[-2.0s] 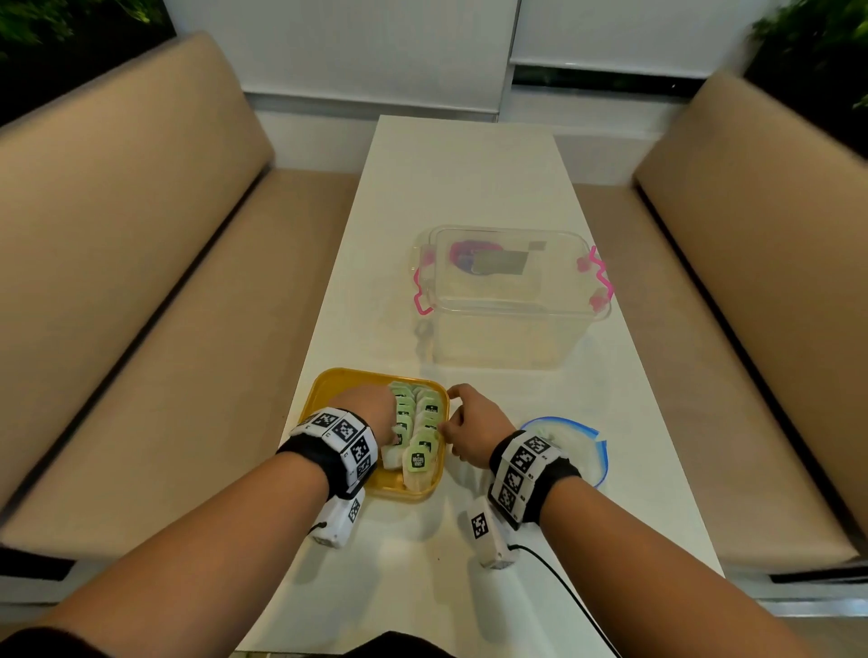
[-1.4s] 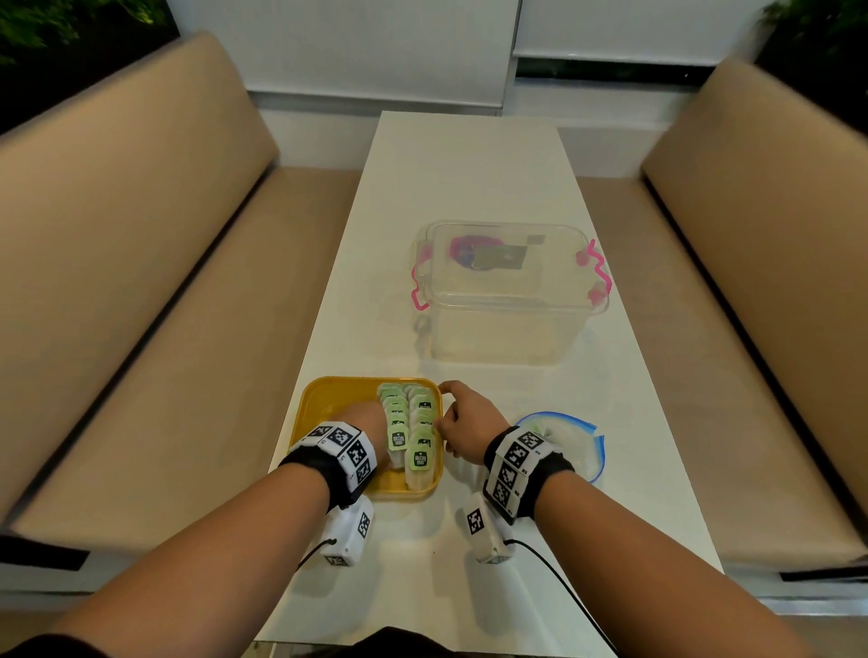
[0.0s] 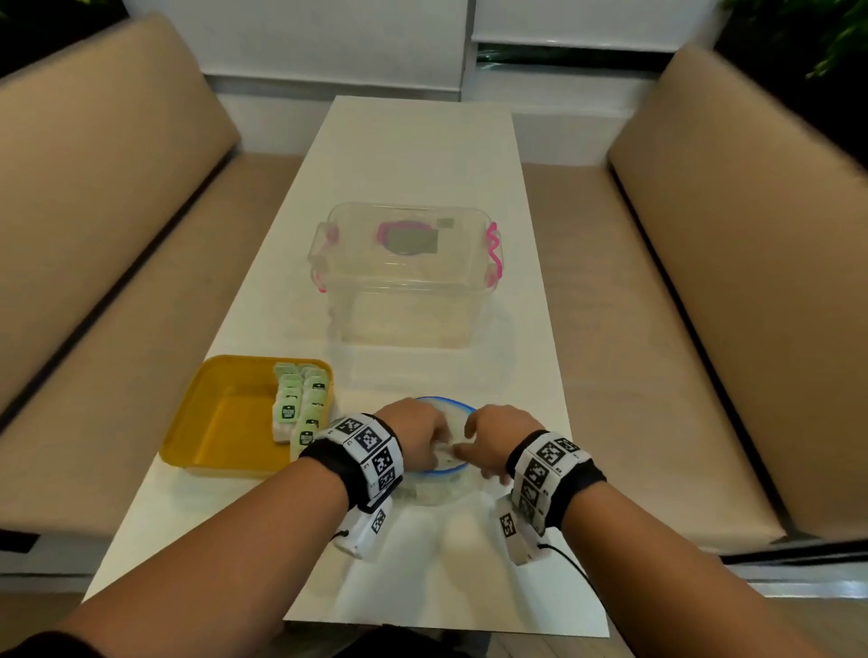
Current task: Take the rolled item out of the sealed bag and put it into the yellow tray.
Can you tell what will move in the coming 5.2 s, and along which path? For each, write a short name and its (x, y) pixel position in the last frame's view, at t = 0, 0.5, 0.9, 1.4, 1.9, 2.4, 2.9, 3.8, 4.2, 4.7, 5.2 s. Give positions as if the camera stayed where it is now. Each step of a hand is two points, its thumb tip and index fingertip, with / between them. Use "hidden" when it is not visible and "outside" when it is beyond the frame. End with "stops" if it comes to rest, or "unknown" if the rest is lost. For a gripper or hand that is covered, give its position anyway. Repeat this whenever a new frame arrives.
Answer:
clear zip bag with blue seal: (439, 456) (442, 465) (448, 476) (445, 469) (430, 468) (391, 446) stops
small pale green tagged packet: hidden (445, 453) (456, 431) (465, 426) (469, 438) (424, 408) (372, 373) (288, 388) (270, 390) (278, 438) (283, 435)
small pale green tagged packet: hidden hidden hidden hidden (431, 446) (418, 401) (327, 363) (295, 428) (261, 430) hidden hidden
left hand: (435, 453)/(447, 437) (441, 467)/(442, 433) (450, 410)/(448, 409) (447, 409)/(447, 415) (421, 445)/(426, 454) (410, 395)/(420, 383) (314, 357)/(319, 354) (286, 422)/(285, 405) (285, 405)/(260, 400) (280, 446)/(275, 428) (282, 449)/(273, 394)
right hand: (456, 447)/(475, 442) (470, 444)/(457, 412) (450, 433)/(445, 405) (466, 439)/(458, 408) (452, 449)/(453, 431) (415, 409)/(418, 403) (360, 378)/(365, 360) (306, 378)/(298, 380) (289, 383)/(287, 388) (319, 401)/(333, 365) (320, 402)/(331, 367)

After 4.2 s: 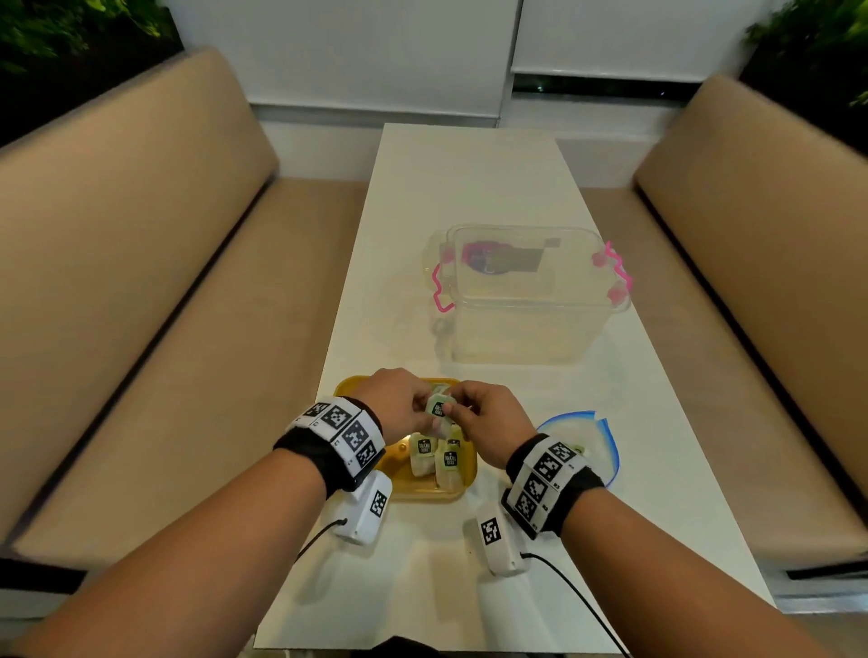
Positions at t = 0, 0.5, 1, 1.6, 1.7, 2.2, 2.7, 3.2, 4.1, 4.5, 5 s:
clear zip bag with blue seal: (583, 444) (583, 444) (583, 444) (583, 444) (583, 444) (589, 483) (594, 481) (611, 486) (568, 459) stops
small pale green tagged packet: (438, 410) (422, 460) (426, 457) (429, 456) (429, 456) (431, 456) (431, 456) (431, 456) (431, 456) hidden hidden
small pale green tagged packet: hidden hidden hidden hidden hidden hidden (553, 429) (603, 425) (621, 418) (575, 398) (519, 375)
small pale green tagged packet: hidden hidden hidden hidden hidden hidden hidden hidden (591, 430) (554, 413) (420, 435)
left hand: (442, 425)/(419, 421) (418, 468)/(407, 450) (422, 471)/(399, 415) (494, 395)/(474, 374) (539, 399)/(532, 389) (573, 489)/(557, 456) (563, 426)/(564, 428) (582, 396)/(588, 405) (578, 435)/(582, 439) (554, 425)/(545, 399) (412, 445)/(410, 429)
right hand: (443, 403)/(441, 408) (464, 420)/(468, 384) (465, 422)/(465, 386) (549, 392)/(541, 378) (574, 407)/(568, 400) (597, 487)/(588, 438) (606, 457)/(594, 417) (619, 433)/(604, 418) (602, 427)/(604, 421) (553, 408)/(566, 418) (497, 385)/(512, 377)

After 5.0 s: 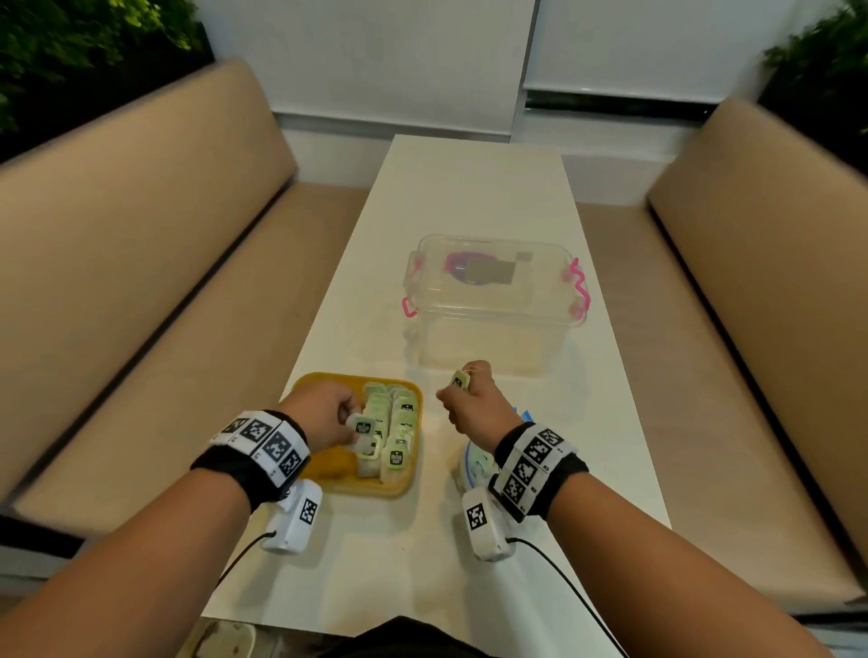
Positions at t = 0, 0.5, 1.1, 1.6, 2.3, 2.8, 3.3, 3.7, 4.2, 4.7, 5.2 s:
clear zip bag with blue seal: (476, 465) (476, 465) (476, 465) (476, 465) (476, 465) (512, 486) (530, 488) (534, 496) (548, 499) (536, 493) (512, 460)
small pale green tagged packet: (460, 381) (421, 405) (385, 416) (360, 462) stops
small pale green tagged packet: (362, 431) (370, 459) (361, 463) hidden hidden hidden hidden hidden hidden hidden hidden
small pale green tagged packet: hidden hidden hidden hidden hidden hidden hidden (535, 464) (547, 450) (569, 434) (550, 415)
left hand: (354, 440)/(353, 424) (358, 470)/(363, 444) (380, 435)/(363, 429) (366, 477)/(350, 463) (391, 437)/(365, 410) (508, 476)/(499, 463) (530, 477)/(514, 458) (534, 446)/(526, 446) (546, 425)/(539, 419) (539, 464)/(523, 465) (520, 397)/(524, 391)
right hand: (436, 389)/(453, 382) (408, 410)/(420, 411) (390, 411)/(395, 411) (416, 426)/(420, 398) (447, 400)/(450, 386) (522, 495)/(532, 457) (564, 471)/(531, 443) (543, 473)/(531, 431) (549, 460)/(542, 452) (560, 445)/(557, 445) (524, 416)/(539, 428)

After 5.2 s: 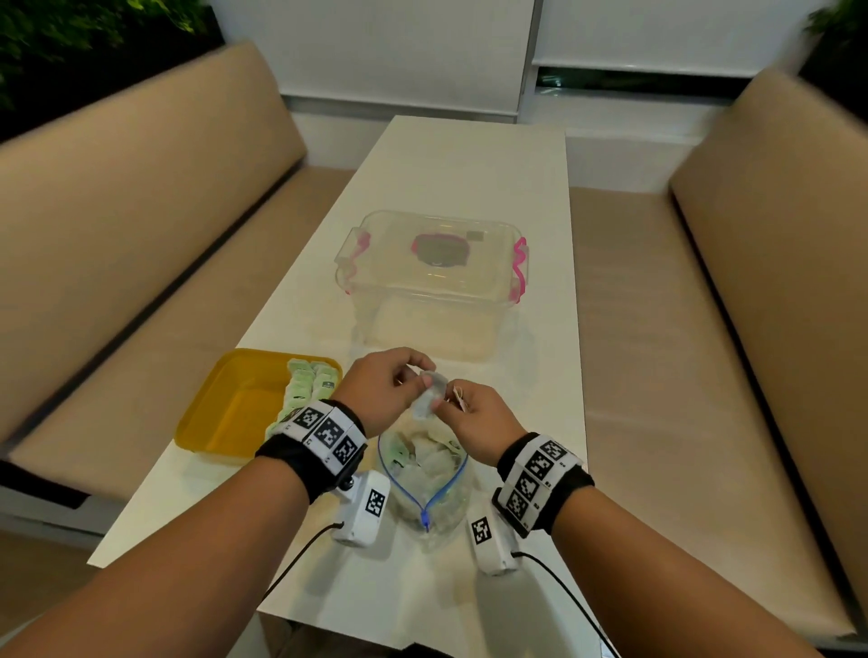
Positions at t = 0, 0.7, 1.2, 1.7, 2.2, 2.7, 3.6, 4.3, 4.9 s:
clear zip bag with blue seal: (425, 473) (425, 473) (425, 473) (425, 473) (425, 473) (425, 473) (425, 473) (444, 456) (462, 470)
small pale green tagged packet: (460, 399) (351, 353) (308, 342) (301, 371) (294, 366) (268, 370) hidden (277, 379) (277, 379)
small pale green tagged packet: (429, 395) (310, 354) (249, 353) (275, 375) (268, 379) (261, 382) hidden hidden hidden
left hand: (427, 378)/(432, 372) (310, 347)/(310, 346) (252, 347)/(252, 345) (270, 365)/(262, 360) (283, 355)/(284, 350) (253, 365)/(254, 369) (358, 357)/(357, 359) (414, 439)/(413, 414) (439, 457)/(439, 461)
right hand: (433, 398)/(445, 412) (319, 363)/(322, 354) (287, 353)/(295, 340) (287, 373)/(291, 374) (276, 372)/(290, 354) (325, 371)/(345, 352) (435, 402)/(436, 391) (482, 451)/(464, 409) (493, 460)/(484, 428)

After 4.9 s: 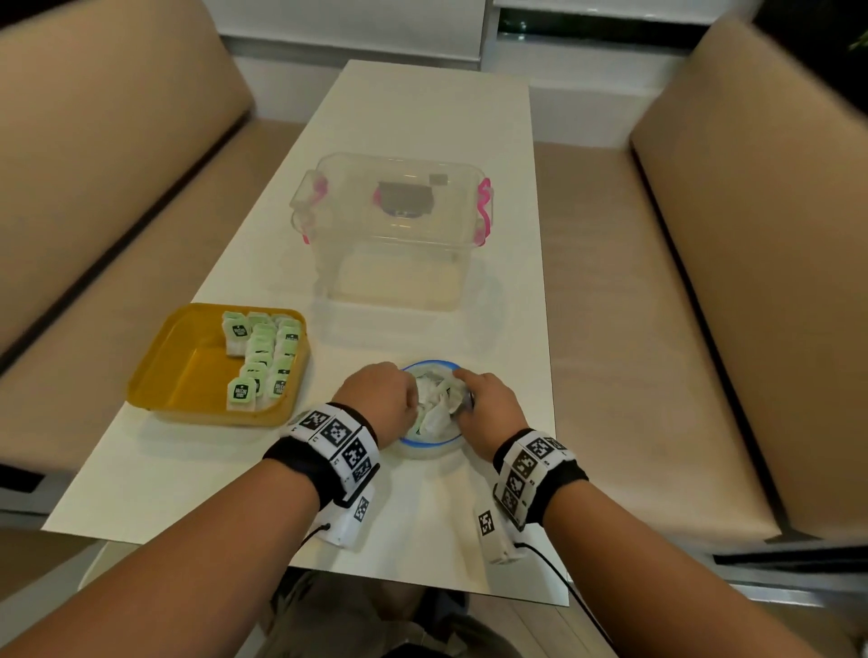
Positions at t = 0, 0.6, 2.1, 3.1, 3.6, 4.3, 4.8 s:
clear zip bag with blue seal: (433, 408) (423, 417) (403, 392) stops
small pale green tagged packet: hidden hidden (380, 363) (235, 289) (231, 328) hidden hidden
small pale green tagged packet: hidden hidden hidden (253, 288) (246, 298) (237, 301) (205, 327)
small pale green tagged packet: hidden (429, 381) (409, 360) hidden hidden (281, 311) (289, 308)
left hand: (410, 400)/(410, 404) (429, 370)/(423, 364) (387, 342)/(381, 338) (230, 283)/(230, 280) (203, 338)/(218, 339) (244, 296)/(247, 299) (215, 317)/(224, 312)
right hand: (463, 400)/(454, 371) (434, 412)/(441, 350) (366, 371)/(384, 354) (231, 304)/(240, 307) (246, 313)/(256, 311) (247, 317)/(260, 308) (277, 315)/(285, 310)

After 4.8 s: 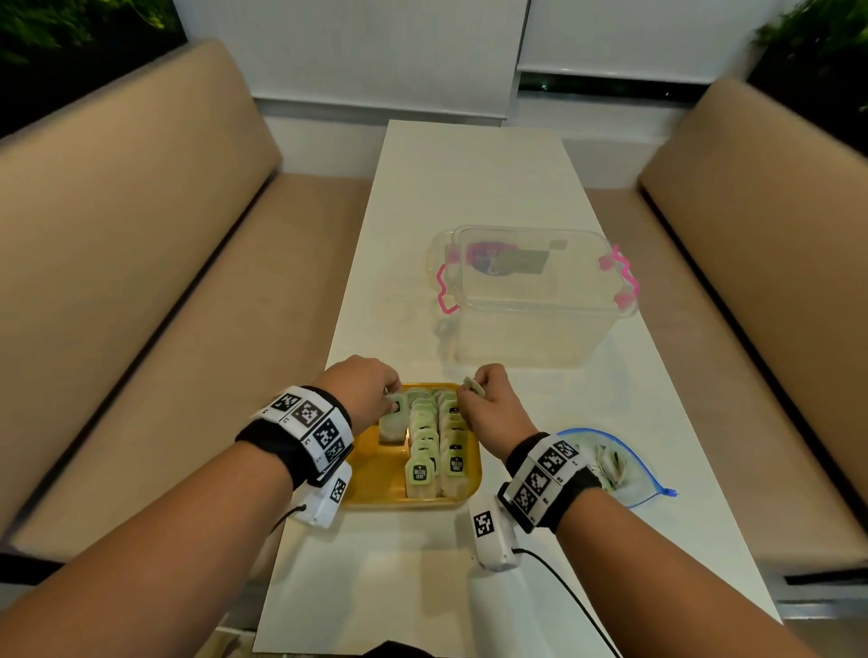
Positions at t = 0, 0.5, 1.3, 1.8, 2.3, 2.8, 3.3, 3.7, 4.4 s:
clear zip bag with blue seal: (617, 465) (617, 465) (617, 465) (617, 465) (617, 465) (617, 465) (619, 488) (622, 479) (648, 491)
small pale green tagged packet: (395, 412) (397, 431) (393, 429) hidden hidden hidden hidden hidden hidden
small pale green tagged packet: (473, 387) (447, 399) (425, 396) (396, 439) (395, 441) (392, 434) stops
small pale green tagged packet: hidden hidden hidden hidden hidden hidden hidden (616, 465) (648, 451)
left hand: (396, 400)/(397, 393) (397, 420)/(404, 412) (421, 389)/(422, 385) (390, 435)/(376, 426) (393, 465)/(367, 443) (413, 421)/(381, 416) (628, 471)/(613, 453) (627, 468)/(608, 463) (638, 427)/(612, 454)
right hand: (462, 394)/(471, 389) (446, 398)/(447, 400) (437, 398)/(438, 395) (465, 422)/(468, 401) (466, 425)/(465, 401) (496, 402)/(497, 388) (617, 469)/(612, 451) (623, 484)/(612, 442) (637, 459)/(657, 462)

